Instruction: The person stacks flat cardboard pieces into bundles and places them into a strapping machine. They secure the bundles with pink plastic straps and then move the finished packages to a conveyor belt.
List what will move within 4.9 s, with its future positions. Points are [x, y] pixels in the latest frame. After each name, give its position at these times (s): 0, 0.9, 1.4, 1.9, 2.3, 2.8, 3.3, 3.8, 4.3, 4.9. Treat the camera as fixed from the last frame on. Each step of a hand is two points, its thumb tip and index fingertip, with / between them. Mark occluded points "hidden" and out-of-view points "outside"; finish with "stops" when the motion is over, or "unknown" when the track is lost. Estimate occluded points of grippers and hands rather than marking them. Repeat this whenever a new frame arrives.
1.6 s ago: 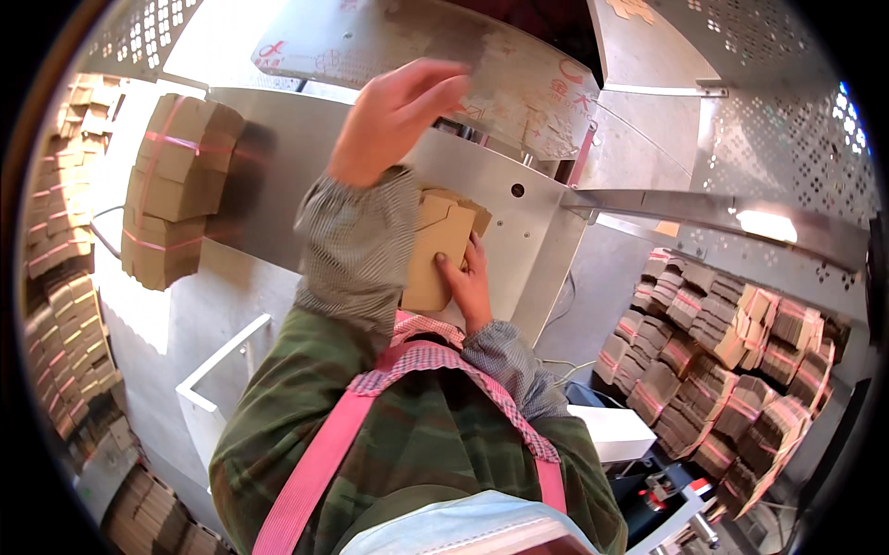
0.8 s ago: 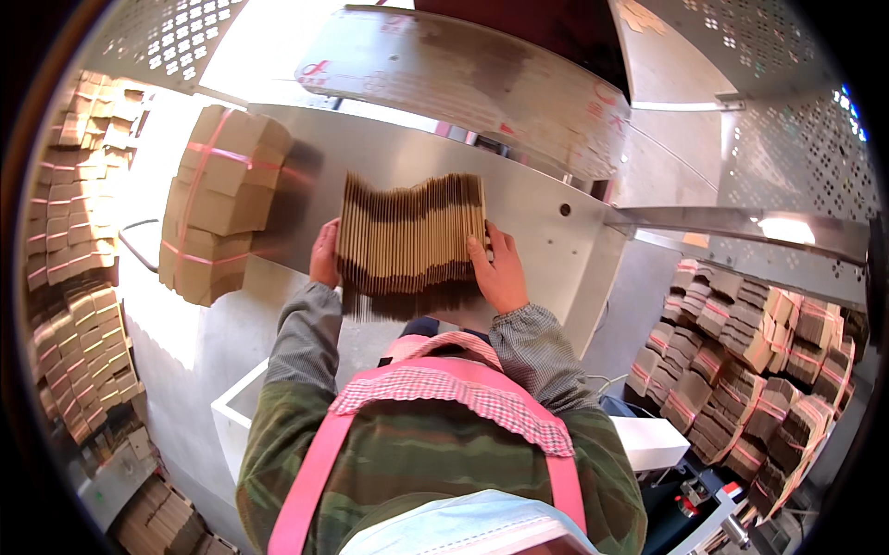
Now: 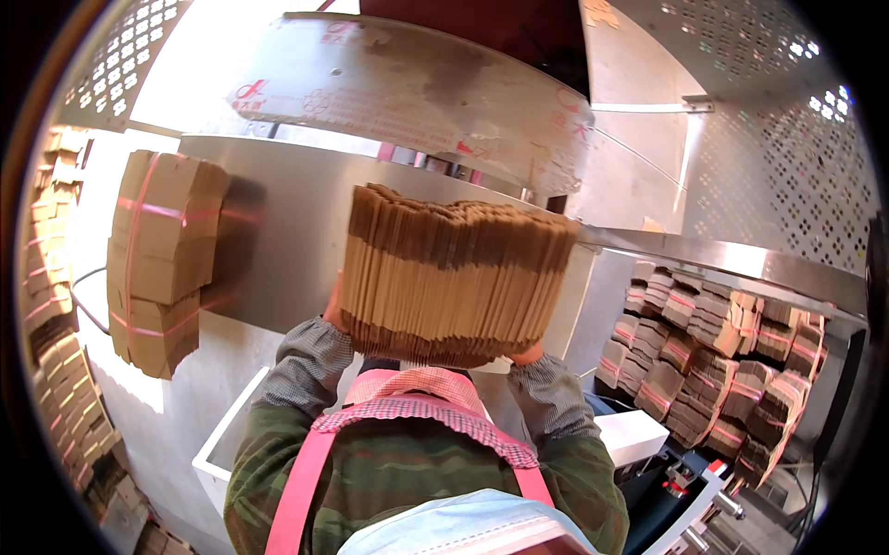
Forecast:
stack of flat brown cardboard box blanks: [451, 275] [496, 282] [512, 326] [516, 306] [519, 246] [531, 217] [548, 189] [543, 189] [550, 192] [549, 194]
left hand: [357, 276]/[369, 265] [438, 314]/[441, 286] [487, 301]/[472, 293] [485, 310]/[474, 284] [464, 283]/[463, 243] [504, 254]/[492, 236] [514, 220]/[501, 198] [506, 223]/[499, 200] stops
right hand: [477, 334]/[488, 306] [532, 327]/[537, 304] [562, 317]/[550, 303] [554, 325]/[551, 298] [544, 300]/[556, 271] [538, 272]/[559, 276] [553, 245]/[570, 248] [551, 250]/[568, 248] [552, 251]/[570, 245] [557, 255]/[574, 246]

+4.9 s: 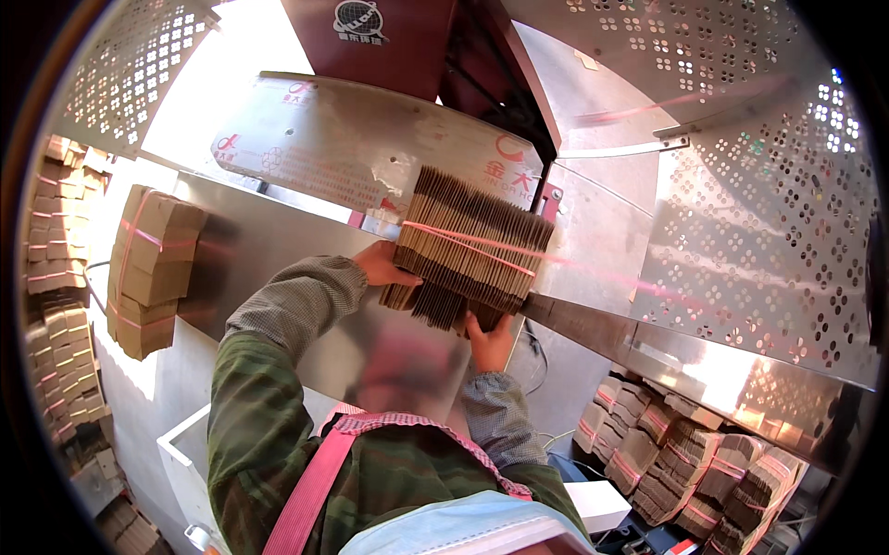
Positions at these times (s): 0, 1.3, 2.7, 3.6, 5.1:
stack of flat brown cardboard box blanks: [469, 250] [469, 243] [212, 285] [208, 295] [207, 311]
left hand: [417, 283]/[418, 255] [431, 285]/[429, 251] [204, 344]/[200, 331] [185, 302]/[192, 294] [192, 319]/[178, 302]
right hand: [472, 313]/[501, 305] [478, 307]/[508, 292] [179, 335]/[167, 304] [188, 323]/[175, 295] [197, 292]/[182, 261]

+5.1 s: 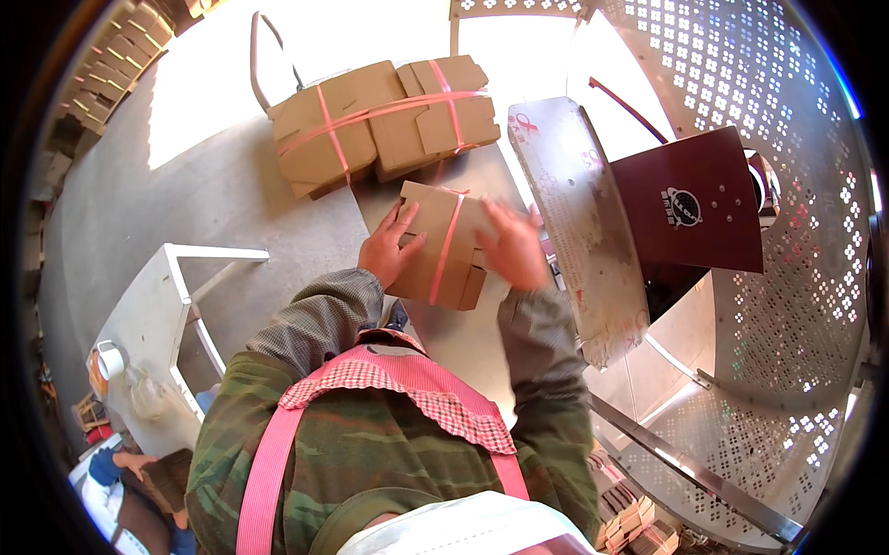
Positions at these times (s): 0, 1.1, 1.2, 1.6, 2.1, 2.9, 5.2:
stack of flat brown cardboard box blanks: [442, 246] [459, 243] [456, 243] [454, 259] hidden hidden hidden
left hand: [425, 237]/[418, 204] [429, 239]/[416, 205] [412, 241]/[400, 208] [290, 353]/[285, 343] [261, 444]/[265, 435] [286, 506]/[285, 500] [267, 472]/[268, 467]
right hand: [474, 237]/[486, 200] [453, 286]/[472, 241] [453, 287]/[475, 243] [474, 273]/[494, 245] [282, 247]/[283, 224] [166, 393]/[159, 383] [149, 351]/[147, 339]

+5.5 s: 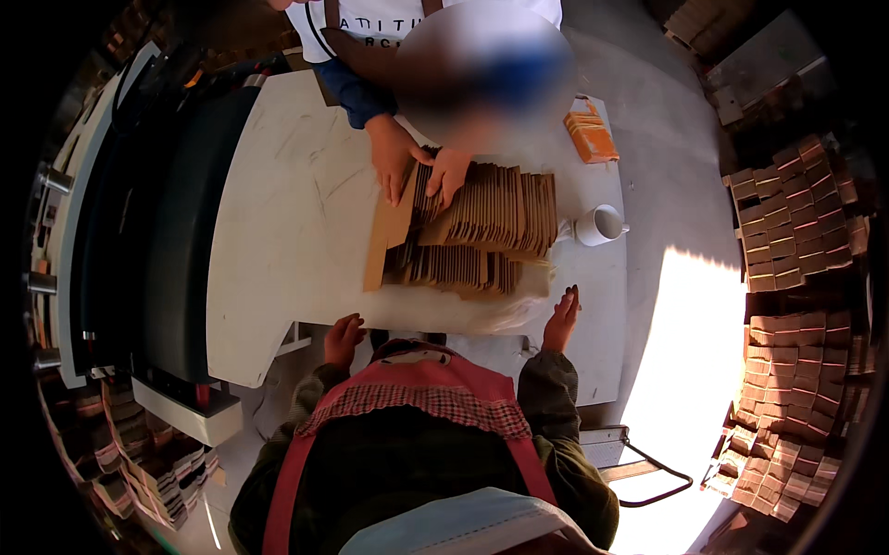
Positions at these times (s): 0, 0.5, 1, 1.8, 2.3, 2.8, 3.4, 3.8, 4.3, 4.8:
left hand: [352, 320]/[357, 315] [347, 320]/[351, 315] [334, 317]/[339, 312] [341, 320]/[344, 315] [357, 322]/[360, 317] [363, 326]/[365, 321] [365, 327]/[367, 322] [358, 327]/[360, 322] [317, 296]/[321, 291] [316, 283]/[321, 279]
right hand: [570, 296]/[573, 287] [572, 292]/[575, 284] [564, 300]/[567, 291] [564, 293]/[562, 285] [580, 294]/[579, 286] [584, 293]/[582, 284] [585, 295]/[583, 288] [585, 283]/[580, 276] [549, 253]/[541, 242] [534, 251]/[527, 242]

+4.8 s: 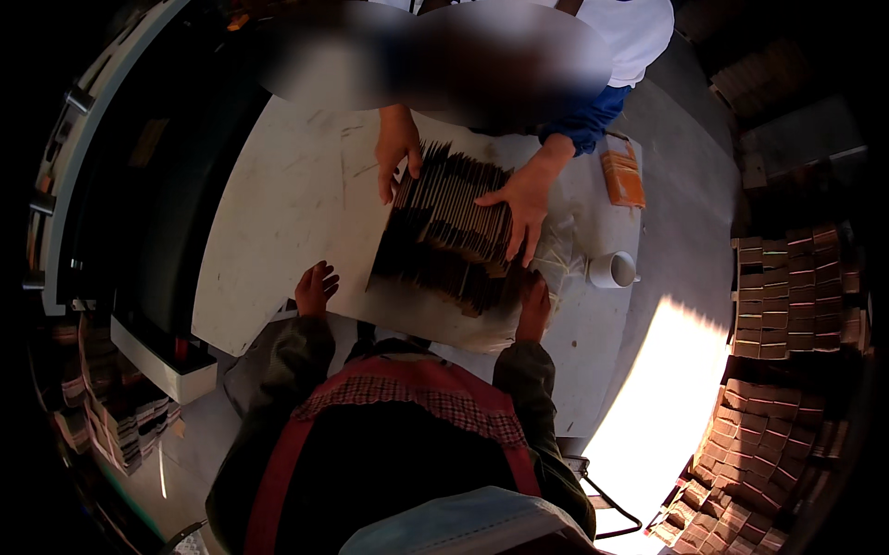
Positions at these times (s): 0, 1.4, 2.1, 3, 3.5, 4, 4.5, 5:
left hand: [317, 265]/[323, 261] [280, 262]/[287, 259] [279, 256]/[286, 254] [297, 276]/[298, 264] [307, 290]/[309, 279] [329, 302]/[329, 288] [332, 312]/[332, 301] [346, 312]/[345, 300]
right hand: [544, 281]/[538, 270] [513, 317]/[515, 306] [507, 327]/[511, 317] [486, 324]/[500, 320] [478, 325]/[487, 321] [479, 325]/[481, 321] stops

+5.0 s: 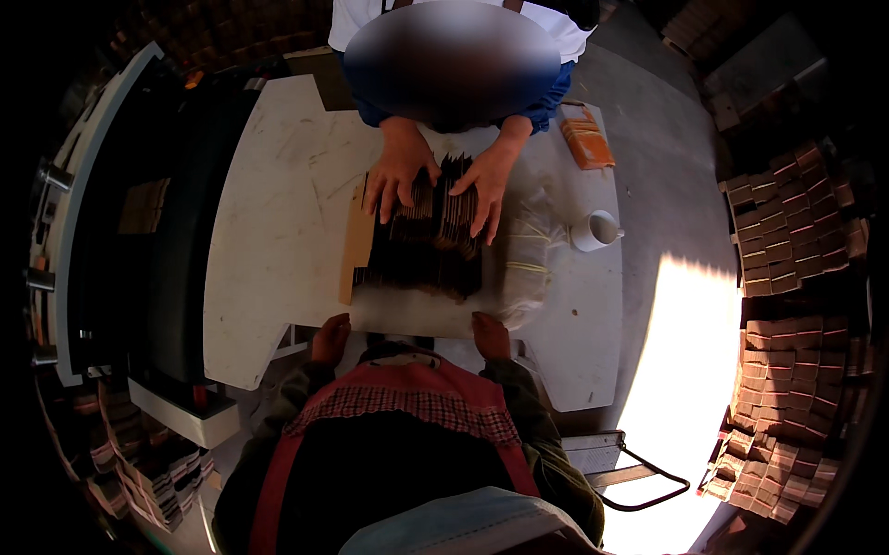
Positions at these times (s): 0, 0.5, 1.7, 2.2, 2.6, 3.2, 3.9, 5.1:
left hand: [348, 327]/[346, 316] [355, 321]/[354, 311] [351, 325]/[350, 315] [353, 327]/[352, 317] [353, 331]/[351, 321] [359, 329]/[357, 319] [332, 315]/[332, 309] [160, 312]/[161, 305]
right hand: [474, 320]/[475, 314] [476, 318]/[475, 313] [474, 317]/[473, 312] [475, 316]/[474, 311] [476, 316]/[475, 310] [481, 317]/[479, 312] [462, 320]/[454, 320] [172, 182]/[180, 185]

